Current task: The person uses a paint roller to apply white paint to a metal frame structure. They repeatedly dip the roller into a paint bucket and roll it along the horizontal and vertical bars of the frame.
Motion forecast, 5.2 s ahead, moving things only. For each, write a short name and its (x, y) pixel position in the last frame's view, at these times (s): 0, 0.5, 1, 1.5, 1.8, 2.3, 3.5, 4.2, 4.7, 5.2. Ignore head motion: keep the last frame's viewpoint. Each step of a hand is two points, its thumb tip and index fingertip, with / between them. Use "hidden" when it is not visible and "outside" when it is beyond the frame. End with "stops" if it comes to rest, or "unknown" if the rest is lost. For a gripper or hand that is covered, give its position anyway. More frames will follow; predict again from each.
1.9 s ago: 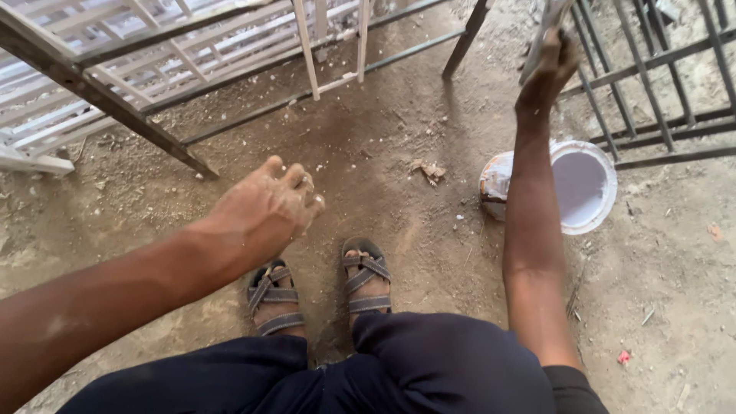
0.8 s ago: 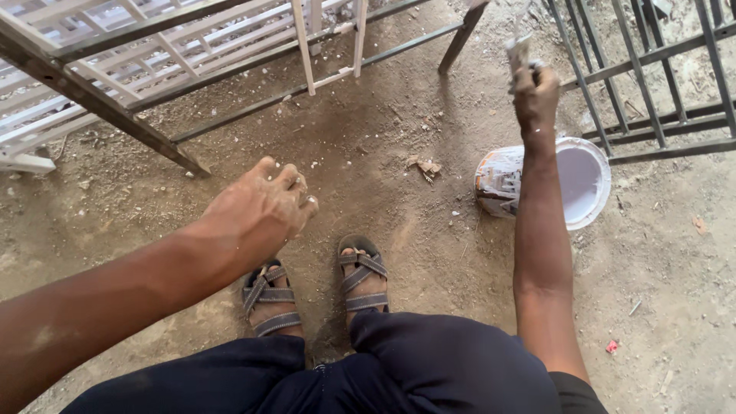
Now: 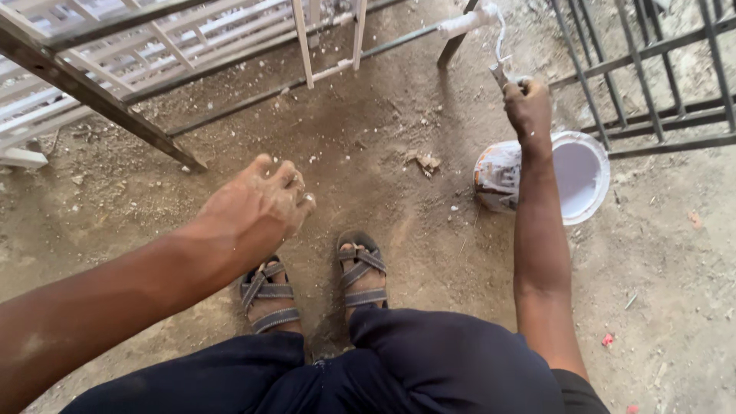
small paint roller: (499, 60) (491, 58) (476, 69) (488, 58) (517, 79) (444, 113) (429, 88) (421, 79) (418, 76) (431, 65)
left hand: (264, 218)/(310, 194) (266, 220)/(317, 196) (264, 222)/(318, 196) (274, 220)/(317, 195) (269, 218)/(310, 193) (280, 221)/(319, 195) (255, 192)/(323, 159) (261, 194)/(319, 152) (267, 196)/(320, 156) (252, 193)/(320, 154)
right hand: (511, 82)/(509, 91) (513, 76)/(522, 90) (489, 79)/(507, 98) (505, 75)/(517, 96) (502, 108)/(517, 111) (417, 122)/(429, 121) (403, 85)/(399, 88) (406, 59)/(394, 65) (405, 65)/(389, 69) (411, 62)/(400, 64)

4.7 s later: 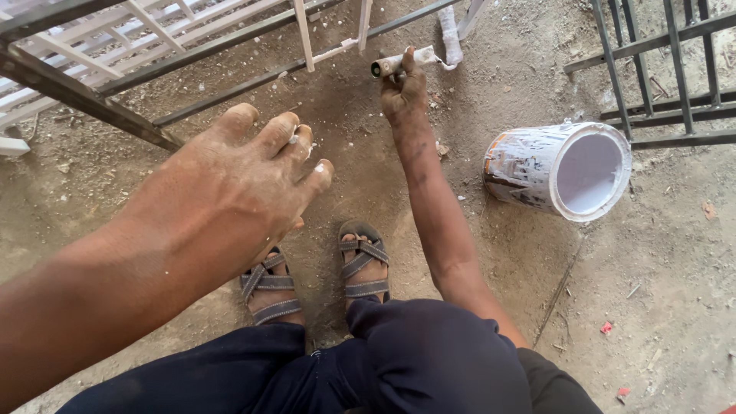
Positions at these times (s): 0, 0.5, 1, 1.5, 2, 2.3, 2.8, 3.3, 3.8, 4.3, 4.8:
small paint roller: (429, 54) (444, 41) (452, 43) (500, 65) (520, 19) (593, 35) (465, 40) (475, 8) (468, 16) (476, 10) (473, 15)
left hand: (262, 197)/(320, 153) (246, 194)/(320, 151) (249, 194)/(324, 156) (269, 203)/(323, 166) (299, 216)/(328, 186) (317, 231)/(337, 211) (332, 234)/(355, 211) (327, 234)/(350, 209) (327, 233)/(350, 209) (329, 226)/(342, 209) (331, 231)/(353, 207)
right hand: (415, 41)/(397, 45) (422, 38)/(410, 39) (413, 59)/(440, 63) (486, 100)/(508, 99) (528, 44)/(548, 26) (571, 73)/(585, 72) (444, 55)/(452, 47) (434, 28)/(454, 18) (422, 42)/(451, 30) (436, 39)/(454, 28) (441, 49)/(457, 38)

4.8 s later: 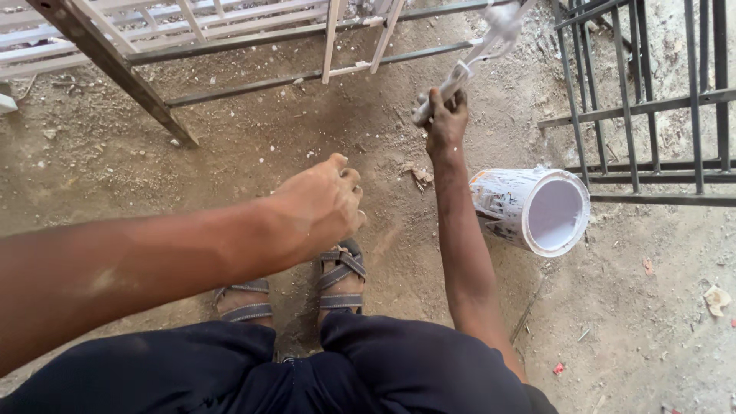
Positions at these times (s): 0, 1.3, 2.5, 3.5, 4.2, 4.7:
small paint roller: (466, 67) (480, 57) (491, 49) (471, 44) (418, 62) (424, 61)
left hand: (321, 235)/(344, 216) (307, 235)/(331, 218) (344, 229)/(360, 205) (326, 243)/(332, 232) (321, 247)/(336, 232) (331, 239)/(346, 227)
right hand: (435, 90)/(450, 83) (447, 78)/(470, 70) (461, 71)/(492, 57) (430, 54)/(456, 53) (405, 99)/(413, 81) (427, 99)/(414, 82)

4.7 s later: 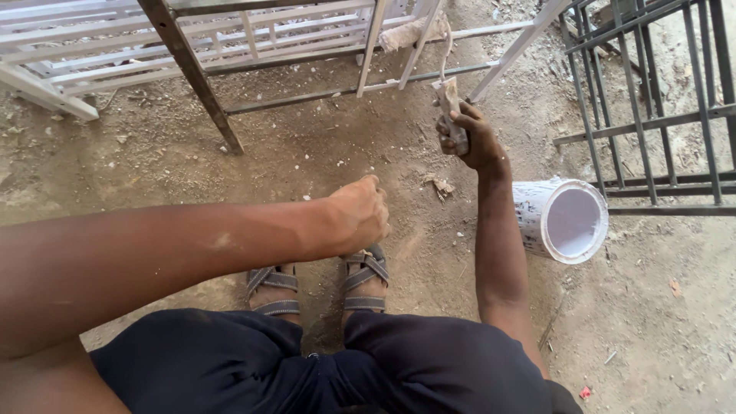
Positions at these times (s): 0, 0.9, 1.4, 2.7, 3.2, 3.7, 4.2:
small paint roller: (446, 83) (443, 83) (443, 86) (450, 86) (455, 84) (448, 132) (412, 125)
left hand: (360, 238)/(374, 229) (363, 233)/(369, 222) (350, 244)/(363, 222) (363, 233)/(370, 222) (351, 228)/(363, 207) (346, 235)/(359, 207) (344, 238)/(357, 215)
right hand: (449, 116)/(437, 102) (464, 108)/(437, 102) (454, 105)/(436, 107) (455, 101)/(431, 89) (449, 106)/(428, 94) (448, 144)/(429, 135) (408, 131)/(406, 129)

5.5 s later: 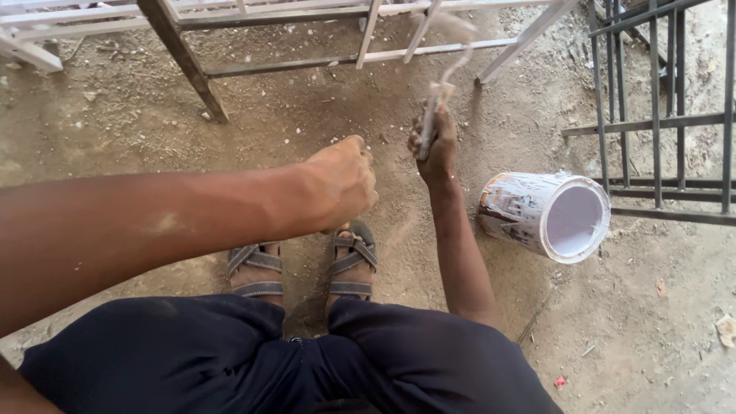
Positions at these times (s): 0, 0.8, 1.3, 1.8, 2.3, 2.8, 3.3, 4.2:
small paint roller: (442, 89) (427, 101) (464, 95) (475, 81) (467, 97) (388, 79) (369, 83) (348, 96)
left hand: (333, 221)/(352, 192) (340, 214)/(354, 196) (331, 206)/(348, 187) (330, 217)/(350, 193) (327, 236)/(354, 204) (291, 233)/(279, 157) (331, 243)/(341, 183) (342, 250)/(361, 197)
right hand: (442, 107)/(422, 103) (432, 120)/(415, 111) (460, 113)/(439, 108) (466, 81)/(456, 85) (448, 113)/(443, 107) (385, 108)/(364, 100) (379, 104)/(353, 94) (354, 114)/(330, 109)

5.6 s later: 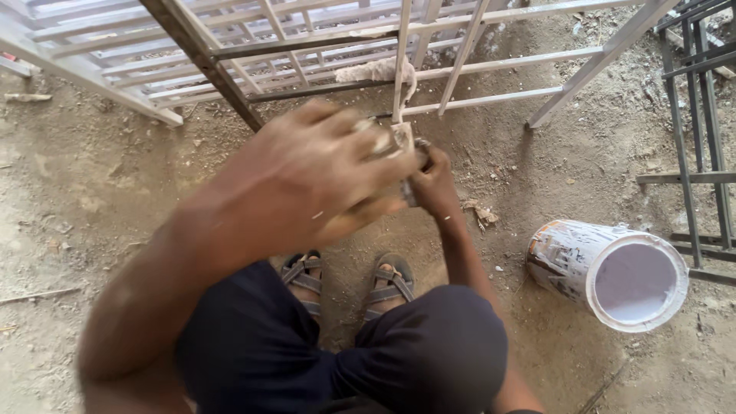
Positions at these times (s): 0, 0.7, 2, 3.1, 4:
small paint roller: (400, 124) (446, 122) (468, 103) (460, 142) (463, 146)
left hand: (389, 199)/(404, 157) (413, 115)/(416, 83) (309, 59)/(294, 10) outside outside
right hand: (401, 153)/(402, 151) (441, 154)/(464, 143) (472, 124)/(446, 115) (458, 164)/(440, 161) (453, 167)/(436, 163)

